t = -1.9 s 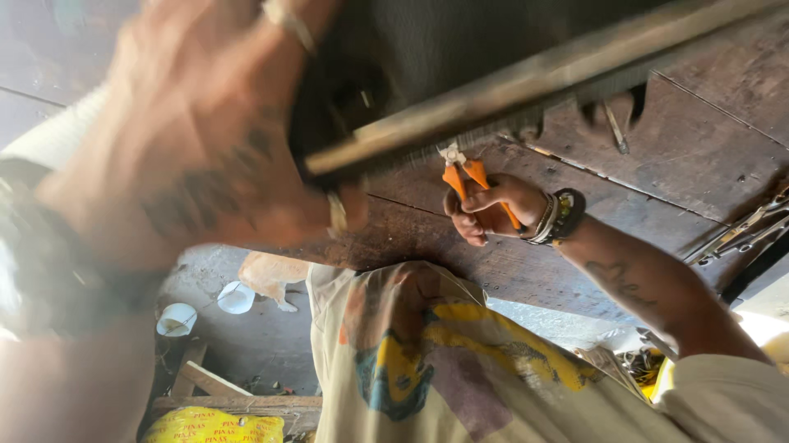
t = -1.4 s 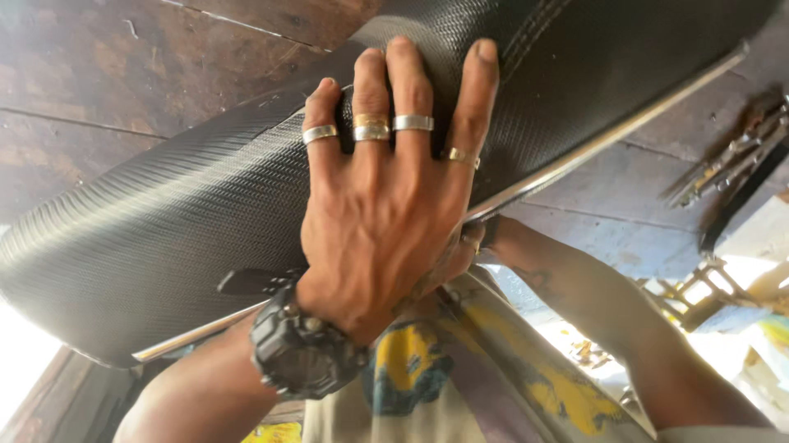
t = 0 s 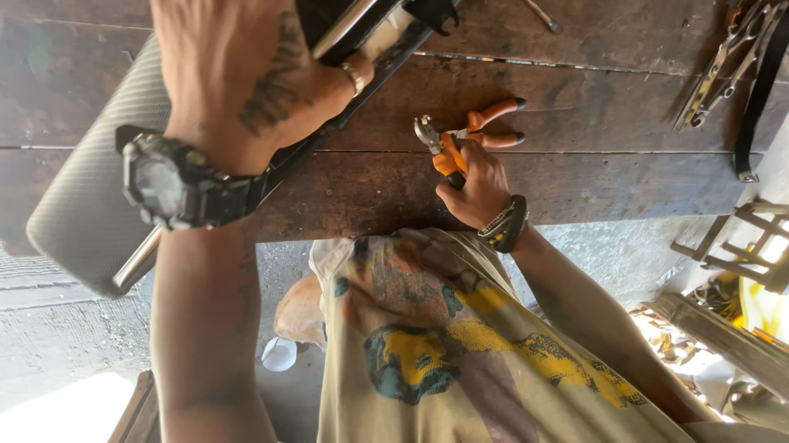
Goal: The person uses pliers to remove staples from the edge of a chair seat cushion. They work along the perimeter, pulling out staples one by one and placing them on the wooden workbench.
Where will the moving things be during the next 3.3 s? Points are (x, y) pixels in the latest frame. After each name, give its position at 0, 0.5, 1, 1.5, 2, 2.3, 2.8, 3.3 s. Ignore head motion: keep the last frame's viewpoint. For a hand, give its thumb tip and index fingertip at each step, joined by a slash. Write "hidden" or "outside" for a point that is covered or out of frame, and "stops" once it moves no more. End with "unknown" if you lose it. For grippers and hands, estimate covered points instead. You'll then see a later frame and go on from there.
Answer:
black seat cushion with cream plastic base: hidden (281, 56) (287, 45) (277, 48) (282, 45) (285, 42) stops
orange-handled cutting pliers: (444, 151) (455, 184) (445, 182) (455, 136) hidden hidden hidden (442, 158)
small rusty metal fastener: hidden hidden hidden (442, 135) (438, 136) (442, 131) (442, 123) (445, 119)
right hand: (447, 180)/(454, 162) (464, 213)/(430, 185) (457, 219)/(425, 176) (442, 149)/(449, 119) (456, 140)/(435, 144) (463, 138)/(446, 141) (457, 131)/(444, 123) (457, 126)/(448, 123)

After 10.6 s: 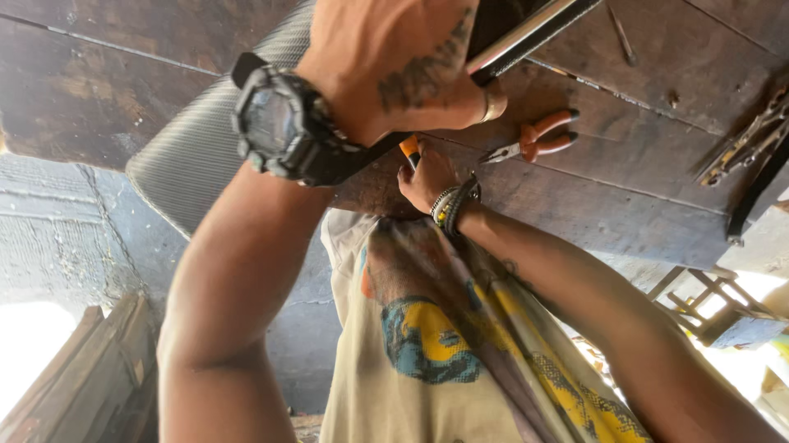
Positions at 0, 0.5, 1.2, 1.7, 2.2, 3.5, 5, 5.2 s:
black seat cushion with cream plastic base: hidden hidden (350, 42) (350, 42) (350, 42) outside outside outside
orange-handled cutting pliers: (411, 149) (485, 159) (525, 175) (502, 183) (487, 192) (662, 114) (610, 155) (610, 155)
small rusty metal fastener: hidden (473, 129) (509, 155) (485, 173) hidden (700, 82) (703, 75) (703, 75)
right hand: (400, 161)/(418, 135) (481, 182)/(500, 149) (510, 178)/(535, 152) (491, 198)/(512, 161) (493, 211)/(498, 171) (627, 118)/(660, 107) (540, 148)/(572, 121) (519, 150)/(545, 117)

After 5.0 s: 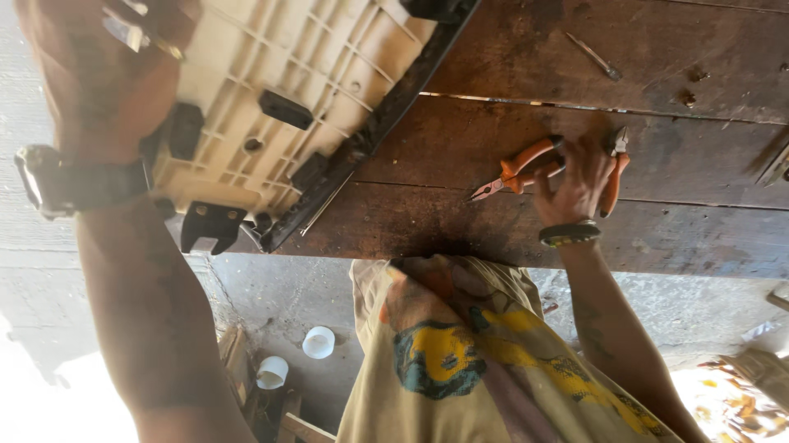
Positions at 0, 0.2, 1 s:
black seat cushion with cream plastic base: (284, 92) (294, 93) (343, 96)
right hand: (545, 168)/(568, 139) (521, 173)/(538, 140) (498, 193)/(504, 156)

